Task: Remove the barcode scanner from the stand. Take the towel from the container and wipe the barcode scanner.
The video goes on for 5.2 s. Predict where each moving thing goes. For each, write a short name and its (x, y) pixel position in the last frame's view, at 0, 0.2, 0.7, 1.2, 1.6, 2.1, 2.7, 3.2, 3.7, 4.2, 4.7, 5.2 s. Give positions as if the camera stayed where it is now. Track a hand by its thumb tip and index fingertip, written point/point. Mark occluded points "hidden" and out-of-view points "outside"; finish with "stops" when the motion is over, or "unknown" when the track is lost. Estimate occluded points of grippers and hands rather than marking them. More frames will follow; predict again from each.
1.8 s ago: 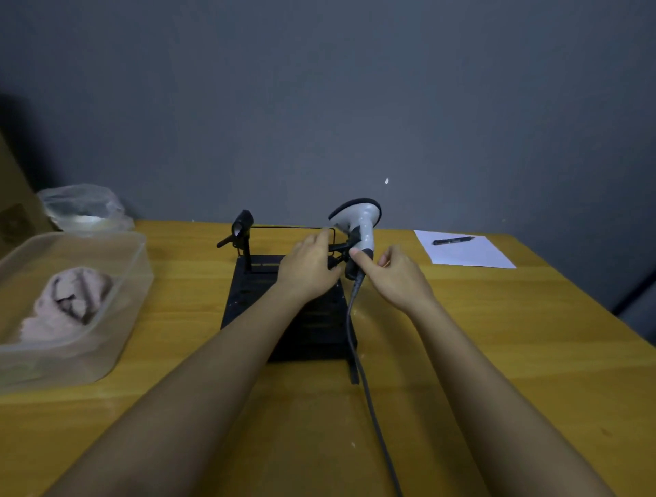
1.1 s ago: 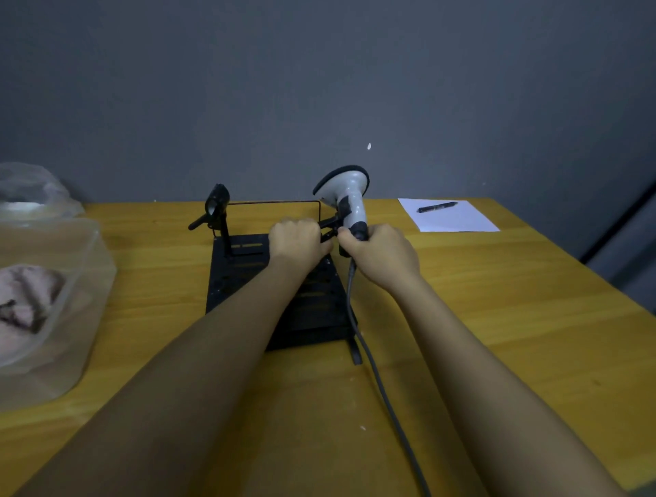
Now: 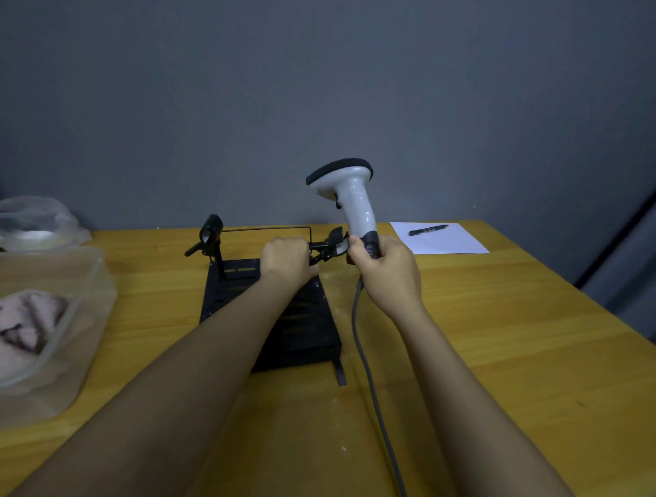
white and black barcode scanner: (354, 199) (356, 192) (318, 208) (223, 255) (200, 275) (201, 283) (136, 227) (93, 239) (97, 239) (98, 173) (258, 252) (249, 351)
pink towel: (28, 330) (28, 330) (28, 330) (28, 330) (28, 330) (28, 330) (28, 330) (28, 330) (38, 333) outside (99, 386) (164, 486)
left hand: (317, 259)/(295, 251) (325, 259)/(295, 231) (263, 277)/(273, 231) (174, 362)/(168, 267) (163, 373)/(162, 278) (161, 374)/(166, 285) (13, 342)/(47, 308) (7, 334)/(8, 309) (13, 333)/(6, 325) outside (75, 278)/(86, 287) (133, 353)/(141, 367)
right hand: (353, 235)/(364, 264) (358, 233)/(368, 264) (339, 272)/(343, 296) (244, 368)/(257, 383) (219, 390)/(231, 418) (209, 401)/(230, 420) (155, 305)/(204, 332) (114, 282)/(154, 295) (112, 282)/(151, 295) (108, 226)/(153, 258) (287, 320)/(339, 343) (271, 411)/(324, 416)

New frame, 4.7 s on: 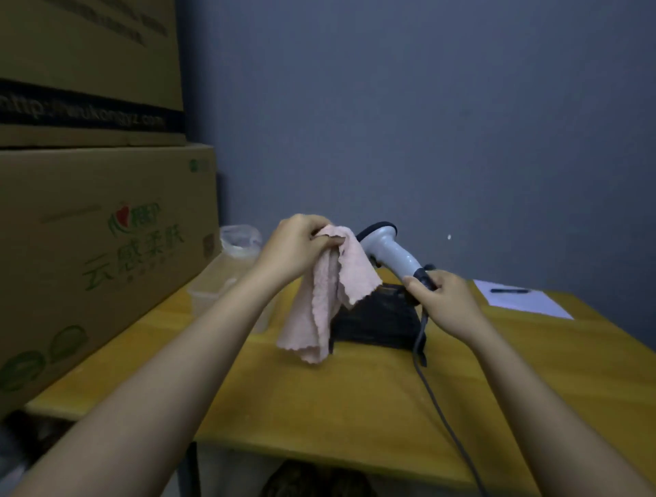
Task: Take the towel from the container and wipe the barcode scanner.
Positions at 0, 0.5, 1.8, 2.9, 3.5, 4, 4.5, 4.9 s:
white and black barcode scanner: (391, 252) (374, 308) (357, 304) (355, 295) (338, 293) (363, 307) (346, 289) (383, 278)
pink towel: (326, 287) (340, 342) (355, 332) (352, 325) (369, 306) (350, 330) (376, 313) (368, 372)
left hand: (340, 237)/(336, 243) (346, 273)/(344, 282) (369, 321)/(360, 312) (357, 296)/(352, 300) (348, 302)/(352, 299) (342, 295)/(345, 302) (354, 311)/(370, 286) (382, 362)/(375, 317)
right hand: (406, 280)/(431, 300) (387, 334)/(417, 345) (382, 332)/(401, 329) (383, 323)/(401, 319) (378, 312)/(404, 327) (376, 333)/(400, 332) (388, 309)/(393, 331) (410, 309)/(432, 329)

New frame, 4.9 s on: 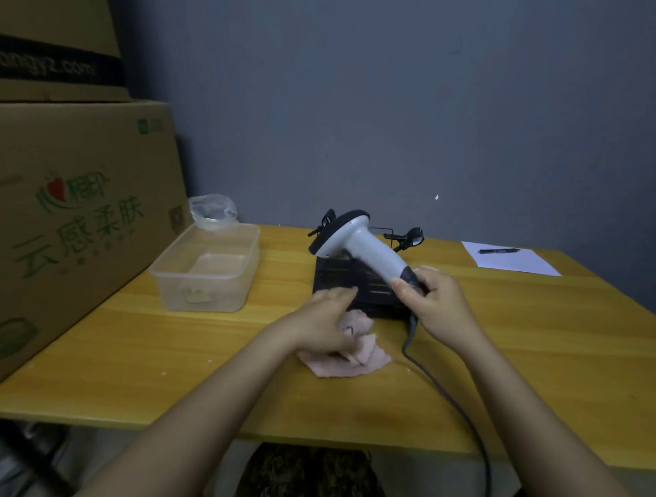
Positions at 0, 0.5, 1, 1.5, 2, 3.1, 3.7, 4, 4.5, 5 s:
white and black barcode scanner: (364, 246) (327, 286) (281, 289) (303, 276) (305, 270) (313, 254) (314, 261) (308, 254) (307, 256) (320, 257)
pink towel: (351, 348) (330, 359) (334, 342) (328, 314) (341, 323) (373, 317) (358, 320) (373, 296) (360, 315) (350, 314)
left hand: (365, 337)/(358, 288) (342, 288)/(338, 302) (287, 295)/(296, 297) (307, 290)/(320, 293) (310, 282)/(320, 285) (310, 270)/(325, 268) (318, 272)/(333, 271) (319, 256)/(325, 262) (325, 251)/(322, 262) (333, 265)/(336, 268)
right hand: (394, 279)/(418, 300) (339, 334)/(376, 333) (316, 339)/(316, 330) (327, 311)/(314, 284) (339, 315)/(326, 310) (364, 290)/(354, 289) (344, 293)/(343, 293) (377, 268)/(363, 268) (363, 301)/(350, 299) (345, 289)/(358, 286)

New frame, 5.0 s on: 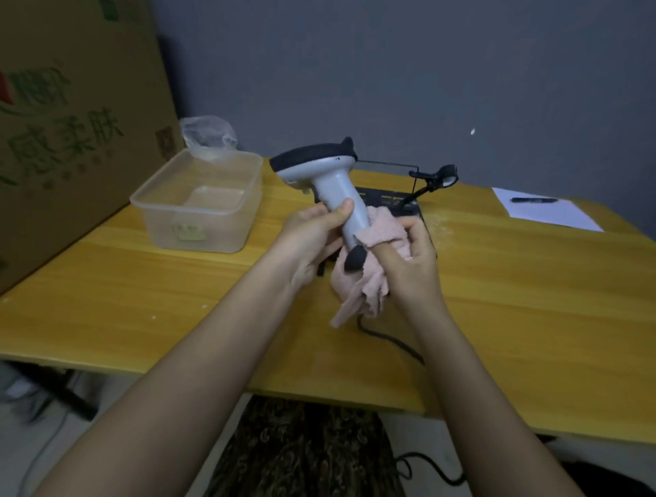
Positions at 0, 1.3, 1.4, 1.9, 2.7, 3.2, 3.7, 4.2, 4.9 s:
pink towel: (369, 264) (367, 256) (381, 267) (387, 264) (382, 238) (397, 261) (377, 290) (408, 247) (339, 140)
left hand: (351, 204)/(353, 208) (359, 199)/(352, 210) (358, 203)/(350, 209) (358, 199)/(343, 209) (369, 186)/(374, 207) (339, 205)/(338, 199) (319, 213)/(331, 209) (328, 216)/(346, 206) (363, 215)/(360, 212)
right hand: (365, 233)/(381, 231) (343, 256)/(360, 255) (376, 231)/(389, 242) (389, 223)/(405, 233) (368, 237)/(388, 227) (404, 210)/(389, 229) (383, 269)/(365, 274) (421, 199)/(418, 209) (353, 157)/(348, 143)

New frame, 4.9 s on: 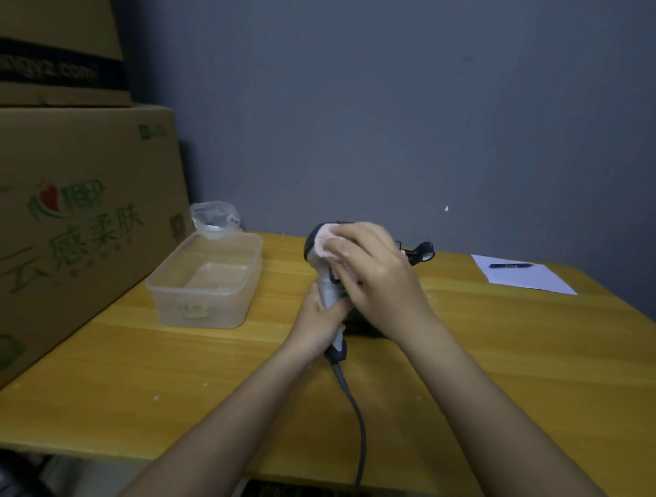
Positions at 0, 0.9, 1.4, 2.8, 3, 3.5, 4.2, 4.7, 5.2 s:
white and black barcode scanner: (327, 275) (330, 271) (327, 273) (326, 257) (330, 261) (328, 261) (334, 250) (385, 241) (406, 244)
pink towel: (327, 241) (371, 255) (450, 266) (380, 249) (370, 240) (377, 243) (414, 281) (494, 332) (508, 330)
left hand: (351, 295)/(348, 293) (351, 289)/(346, 282) (341, 294)/(329, 288) (339, 280)/(329, 273) (343, 284)/(333, 277) (342, 282)/(332, 276) (359, 269)/(351, 263) (409, 260)/(379, 251) (421, 259)/(400, 251)
right hand: (338, 254)/(334, 242) (354, 234)/(358, 229) (381, 238)/(378, 244) (376, 239)/(369, 225) (369, 239)/(365, 224) (376, 243)/(370, 230) (401, 263)/(394, 259) (381, 304)/(408, 300) (415, 296)/(431, 306)

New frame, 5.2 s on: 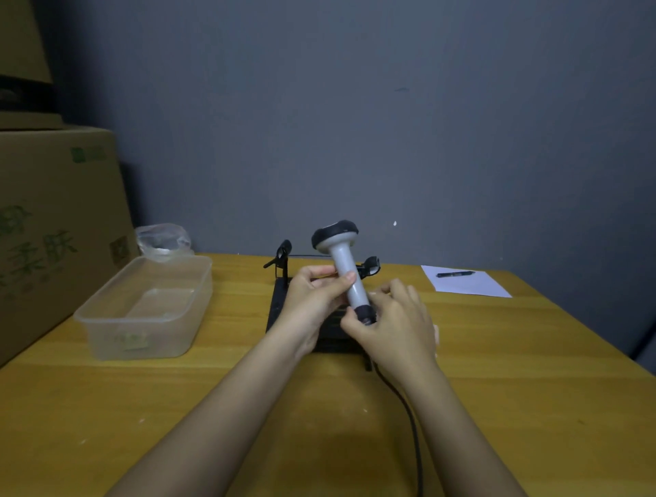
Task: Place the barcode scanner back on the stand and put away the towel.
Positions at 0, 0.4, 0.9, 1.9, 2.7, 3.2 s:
white and black barcode scanner: (343, 260) (381, 230) (387, 238) (372, 248) (369, 257) (369, 257)
pink towel: (436, 336) (419, 348) (409, 305) (391, 321) (413, 315) (297, 275)
left hand: (355, 274)/(339, 268) (360, 263)/(364, 259) (366, 280)/(346, 255) (357, 281)/(347, 280) (357, 278)/(344, 258) (248, 256)/(243, 258)
right hand: (352, 310)/(369, 318) (382, 264)/(396, 289) (391, 256)/(392, 276) (372, 266)/(378, 285) (386, 256)/(396, 279) (290, 237)/(291, 238)

